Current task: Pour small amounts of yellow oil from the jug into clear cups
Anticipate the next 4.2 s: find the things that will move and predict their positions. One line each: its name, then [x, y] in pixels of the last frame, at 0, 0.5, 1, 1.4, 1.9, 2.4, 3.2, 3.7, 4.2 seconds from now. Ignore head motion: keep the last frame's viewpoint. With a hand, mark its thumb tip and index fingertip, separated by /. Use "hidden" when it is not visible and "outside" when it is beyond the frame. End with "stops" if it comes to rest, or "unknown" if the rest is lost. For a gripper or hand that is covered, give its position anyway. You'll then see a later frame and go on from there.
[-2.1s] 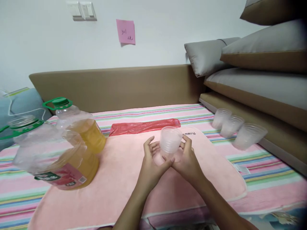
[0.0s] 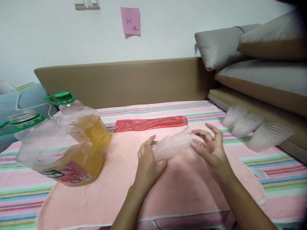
stack of clear plastic cups: [166, 148] [141, 135] [140, 135] [140, 135] [139, 134] [163, 135] hidden hidden [249, 142]
single clear plastic cup: [185, 139] [176, 150] [175, 155] [174, 155] [171, 158] stops
left hand: [163, 158]/[154, 136] [148, 142]/[125, 130] [148, 141]/[126, 130] [148, 142]/[125, 131] [147, 141]/[124, 130] [167, 150]/[146, 124] [146, 135]/[148, 139] [145, 135]/[148, 137] [143, 135]/[146, 138]
right hand: [191, 142]/[206, 125] [176, 154]/[188, 130] [171, 161]/[178, 135] [171, 160]/[180, 133] [170, 160]/[179, 132] [166, 156]/[171, 134] unknown

